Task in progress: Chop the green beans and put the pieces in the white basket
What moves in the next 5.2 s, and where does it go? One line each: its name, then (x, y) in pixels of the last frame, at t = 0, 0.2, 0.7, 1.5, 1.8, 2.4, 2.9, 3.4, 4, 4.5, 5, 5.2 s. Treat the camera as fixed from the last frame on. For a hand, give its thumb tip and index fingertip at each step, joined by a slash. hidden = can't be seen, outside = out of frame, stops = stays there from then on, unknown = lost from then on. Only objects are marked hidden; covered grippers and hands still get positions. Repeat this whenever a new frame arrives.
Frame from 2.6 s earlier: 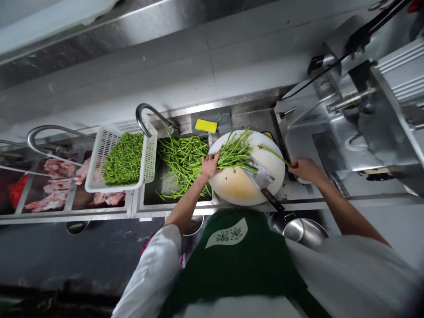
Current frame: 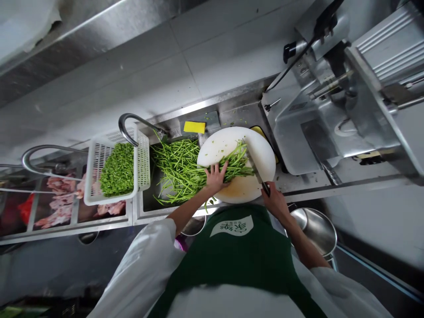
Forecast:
steel cleaver with black handle: (256, 170) (265, 164) (266, 164) (259, 165) (258, 165) (264, 162) (263, 161) (260, 160) (262, 160) (265, 160) (273, 157) (267, 161)
left hand: (230, 184)/(226, 162) (232, 168)/(225, 154) (231, 138)/(230, 134) (238, 167)/(240, 170) (241, 166)/(240, 166) (239, 165)/(240, 166) (243, 165)/(241, 163) (233, 188)/(230, 162) (235, 161)/(227, 152) (232, 150)/(234, 147) (244, 171)/(237, 157) (243, 171)/(236, 157)
right hand: (262, 190)/(263, 186) (270, 188)/(272, 182) (271, 187)/(273, 181) (266, 188)/(268, 184) (265, 189)/(268, 184) (271, 185)/(272, 184) (270, 183)/(271, 179) (267, 179)/(268, 178) (268, 175)/(269, 176) (270, 175)/(270, 175) (277, 178)/(279, 178) (277, 183)/(279, 184)

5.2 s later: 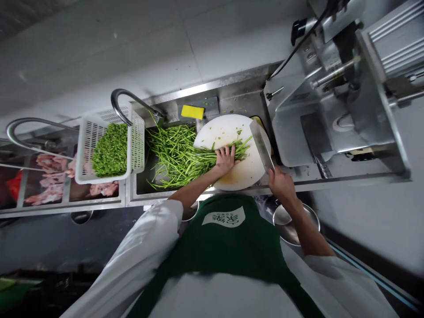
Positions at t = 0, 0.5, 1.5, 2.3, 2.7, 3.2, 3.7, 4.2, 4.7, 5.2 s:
steel cleaver with black handle: (263, 150) (262, 163) (259, 162) (278, 162) (277, 164) (274, 165) (271, 162) (268, 160) (266, 156) (265, 156)
left hand: (238, 160)/(233, 145) (237, 145)/(236, 147) (237, 147)/(238, 141) (241, 143)/(245, 143) (243, 144)/(246, 144) (159, 215)/(162, 213) (162, 183)/(164, 178) (224, 173)/(217, 150) (222, 176)/(216, 148) (216, 174)/(212, 153)
right hand: (270, 172)/(272, 174) (269, 182)/(270, 185) (271, 179)/(272, 182) (282, 181)/(281, 185) (281, 181)/(280, 186) (278, 181)/(277, 185) unknown

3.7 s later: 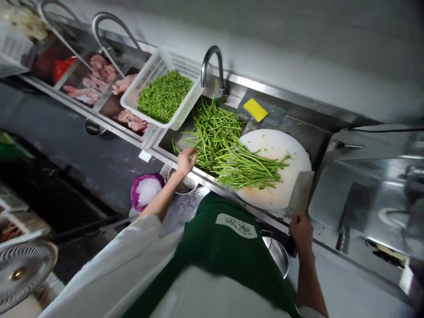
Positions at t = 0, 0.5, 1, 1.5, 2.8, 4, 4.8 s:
steel cleaver with black handle: (301, 202) (299, 198) (299, 193) (299, 193) (280, 158) (275, 162) (279, 165)
left hand: (196, 155)/(198, 151) (253, 182)/(259, 158) (246, 182)/(259, 156) (242, 178)/(251, 157) (241, 175)/(245, 160) stops

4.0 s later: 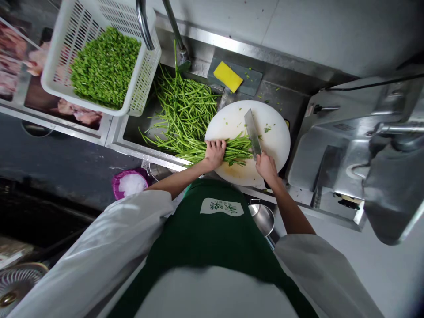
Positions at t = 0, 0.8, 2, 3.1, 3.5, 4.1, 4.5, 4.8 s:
steel cleaver with black handle: (254, 138) (258, 141) (260, 145) (260, 144) (258, 143) (260, 145) (264, 141) (256, 141)
bunch of long green beans: (224, 151) (224, 150) (231, 148) stops
left hand: (223, 156)/(224, 141) (222, 156)/(223, 141) (235, 158)/(236, 134) (247, 127)/(243, 126) (239, 164)/(243, 138) (241, 156)/(242, 136) stops
right hand: (259, 157)/(260, 158) (261, 163)/(262, 164) (262, 165)/(263, 165) (261, 165)/(261, 165) (259, 163)/(260, 160) (263, 166)/(264, 164) (265, 163)/(267, 162) (259, 162)/(260, 162)

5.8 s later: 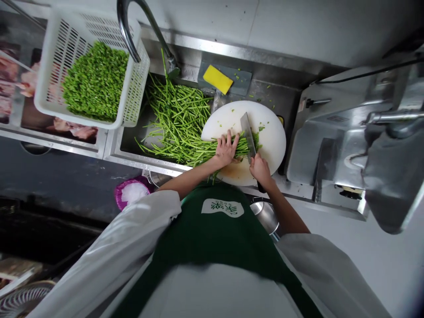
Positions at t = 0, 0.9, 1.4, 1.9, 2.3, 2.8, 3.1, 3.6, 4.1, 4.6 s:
steel cleaver with black handle: (249, 139) (245, 134) (247, 144) (245, 146) (244, 140) (245, 140) (248, 145) (244, 138) (239, 137) (244, 147)
left hand: (237, 159)/(237, 134) (232, 158)/(232, 137) (233, 157)/(233, 137) (233, 158)/(232, 137) (233, 159)/(233, 137) (231, 163)/(227, 137) stops
right hand: (252, 158)/(253, 157) (252, 156)/(253, 154) (252, 164)/(254, 163) (253, 167)/(255, 166) (250, 159)/(252, 158) (252, 161)/(253, 160) (257, 168)/(258, 166) (251, 158)/(253, 156) (247, 159)/(248, 158) (249, 166)/(250, 166)

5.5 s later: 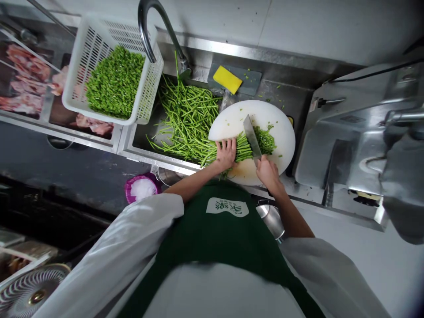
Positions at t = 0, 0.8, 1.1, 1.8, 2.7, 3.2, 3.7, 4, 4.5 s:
steel cleaver with black handle: (252, 140) (249, 137) (250, 146) (247, 142) (247, 139) (250, 146) (247, 144) (241, 138) (245, 147)
right hand: (259, 162)/(261, 161) (256, 158)/(258, 156) (258, 167)/(260, 167) (252, 163)/(254, 163) (254, 161)/(256, 160) (256, 167)/(258, 166) (256, 167)/(258, 166) (250, 160)/(252, 159) (252, 167)/(255, 166)

